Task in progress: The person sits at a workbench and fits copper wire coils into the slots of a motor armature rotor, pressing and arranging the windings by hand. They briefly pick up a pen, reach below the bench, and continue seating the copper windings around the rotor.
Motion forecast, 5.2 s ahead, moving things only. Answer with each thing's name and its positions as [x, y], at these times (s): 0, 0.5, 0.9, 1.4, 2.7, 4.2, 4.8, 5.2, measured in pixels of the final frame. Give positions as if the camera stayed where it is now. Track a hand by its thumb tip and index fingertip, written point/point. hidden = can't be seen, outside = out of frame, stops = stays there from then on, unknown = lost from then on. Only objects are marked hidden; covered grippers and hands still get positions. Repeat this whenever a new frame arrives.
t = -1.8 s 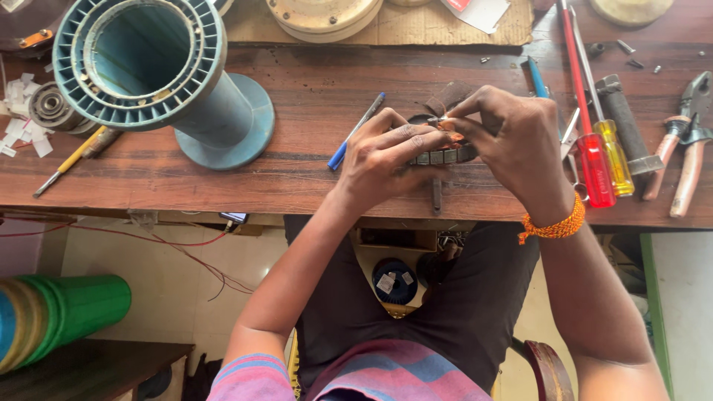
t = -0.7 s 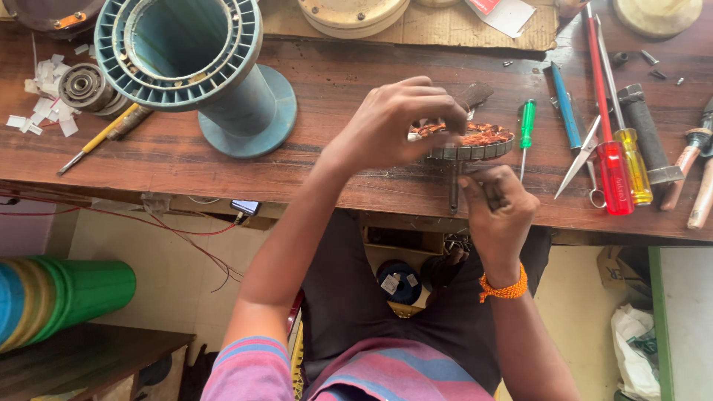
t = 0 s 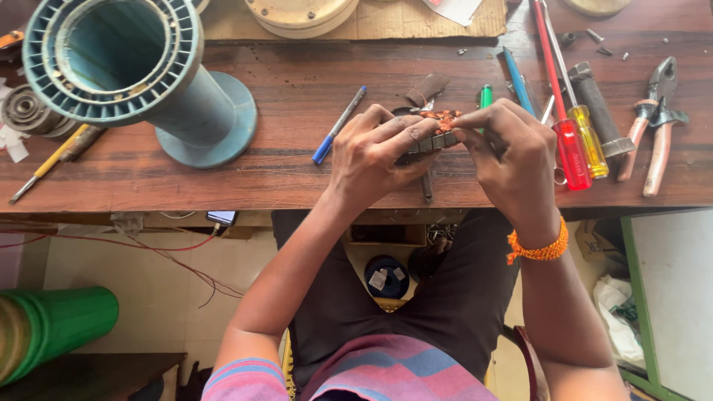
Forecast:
left hand: [431, 154]/[435, 118] [444, 124]/[419, 118] [426, 127]/[435, 111] [418, 129]/[430, 114] [444, 150]/[446, 114] [442, 118]/[431, 109] [419, 125]/[424, 111] [438, 155]/[437, 111]
right hand: [460, 131]/[463, 124] [435, 97]/[451, 91] [436, 139]/[450, 134] [423, 161]/[429, 158] [463, 151]/[467, 147] [440, 95]/[455, 89] [423, 153]/[435, 148] [439, 164]/[442, 168]

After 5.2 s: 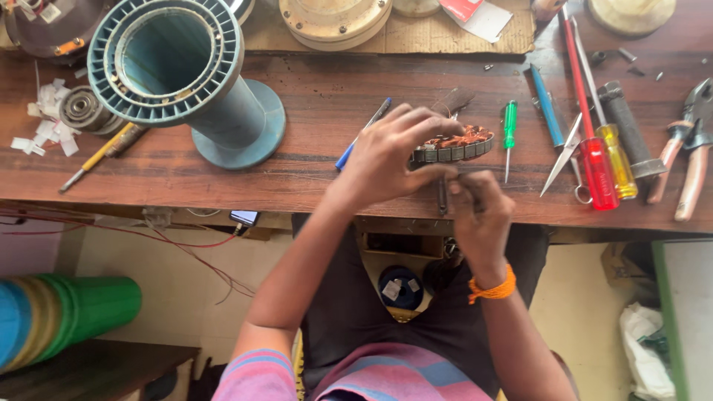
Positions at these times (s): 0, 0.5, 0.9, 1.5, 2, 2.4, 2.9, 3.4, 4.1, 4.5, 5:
left hand: [453, 173]/[454, 130] [452, 165]/[450, 135] [460, 163]/[451, 130] [444, 140]/[449, 127] [442, 141]/[449, 125] [457, 167]/[461, 129] [467, 167]/[455, 126] [454, 137]/[460, 126] [461, 167]/[462, 133] [467, 165]/[458, 136] [468, 135]/[456, 103]
right hand: [455, 181]/[458, 185] [489, 147]/[495, 143] [454, 119]/[466, 114] [449, 152]/[469, 148] [452, 180]/[458, 190] [501, 161]/[502, 163] [464, 119]/[467, 114] [458, 141]/[476, 144] [472, 167]/[476, 170] [488, 142]/[491, 135] [462, 117]/[482, 110]

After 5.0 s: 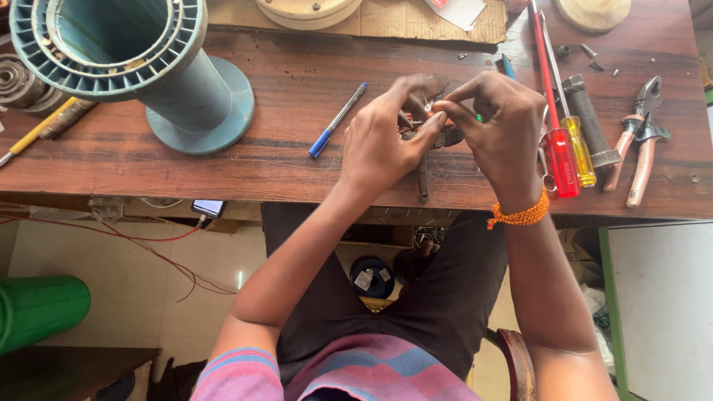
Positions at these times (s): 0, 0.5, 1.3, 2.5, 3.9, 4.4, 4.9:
left hand: [440, 122]/[429, 89] [416, 131]/[423, 119] [407, 132]/[426, 124] [442, 150]/[441, 120] [449, 158]/[450, 117] [440, 150]/[447, 122] [441, 151]/[447, 118]
right hand: [435, 103]/[454, 96] [421, 148]/[437, 144] [431, 170]/[424, 173] [442, 115]/[447, 108] [457, 160]/[457, 157] [470, 130]/[478, 127] [468, 128]/[477, 126]

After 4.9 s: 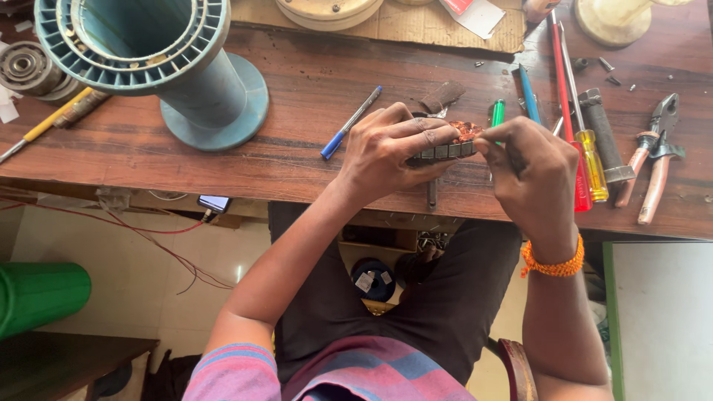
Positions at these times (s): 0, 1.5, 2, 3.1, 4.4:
left hand: [450, 162]/[458, 129] [424, 138]/[439, 132] [450, 164]/[455, 131] [466, 132]/[469, 109] [428, 140]/[442, 132]
right hand: [478, 140]/[488, 139] [435, 168]/[442, 171] [464, 166]/[469, 167] [467, 108]/[487, 109] [439, 171]/[439, 168]

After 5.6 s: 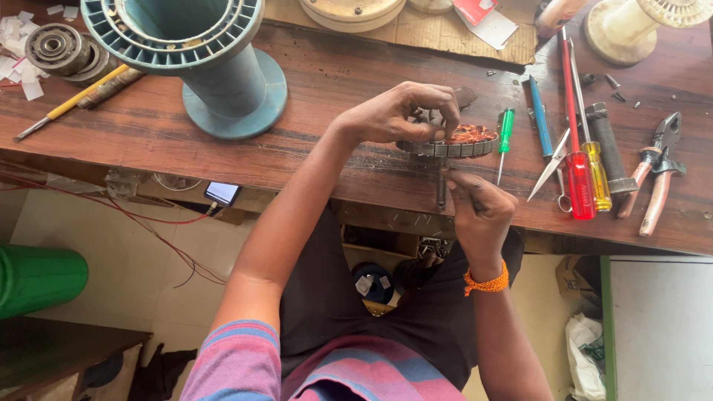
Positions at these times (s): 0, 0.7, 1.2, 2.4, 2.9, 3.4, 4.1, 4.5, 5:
left hand: [445, 141]/[454, 131] [468, 158]/[471, 131] [474, 160]/[468, 133] [445, 135]/[449, 133] [474, 164]/[475, 130] [469, 168]/[474, 133] [474, 132]/[465, 99] [452, 137]/[462, 125] [455, 159]/[455, 139]
right hand: [453, 180]/[450, 169] [498, 160]/[501, 154] [479, 125]/[484, 121] [454, 188]/[459, 193] [512, 167]/[507, 170] [486, 126]/[490, 126] [469, 102]/[478, 99] [463, 153]/[474, 155] [451, 170]/[454, 168]

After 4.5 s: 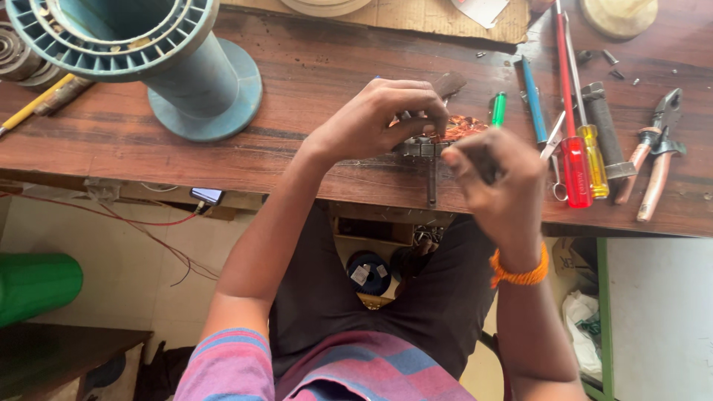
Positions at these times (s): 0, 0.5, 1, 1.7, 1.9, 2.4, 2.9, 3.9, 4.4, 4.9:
left hand: [436, 131]/[445, 118] [438, 157]/[437, 134] [454, 164]/[467, 126] [453, 163]/[448, 131] [451, 140]/[443, 125] [433, 133]/[439, 125] [439, 167]/[457, 117] [465, 122]/[459, 91] [430, 135]/[447, 124] [436, 135]/[446, 126]
right hand: [447, 148]/[459, 150] [436, 165]/[439, 163] [464, 172]/[466, 163] [460, 123]/[463, 117] [451, 108]/[466, 104] [442, 156]/[454, 157] [449, 172]/[454, 173] [457, 93]/[477, 89] [441, 167]/[448, 164] [438, 170]/[445, 177]

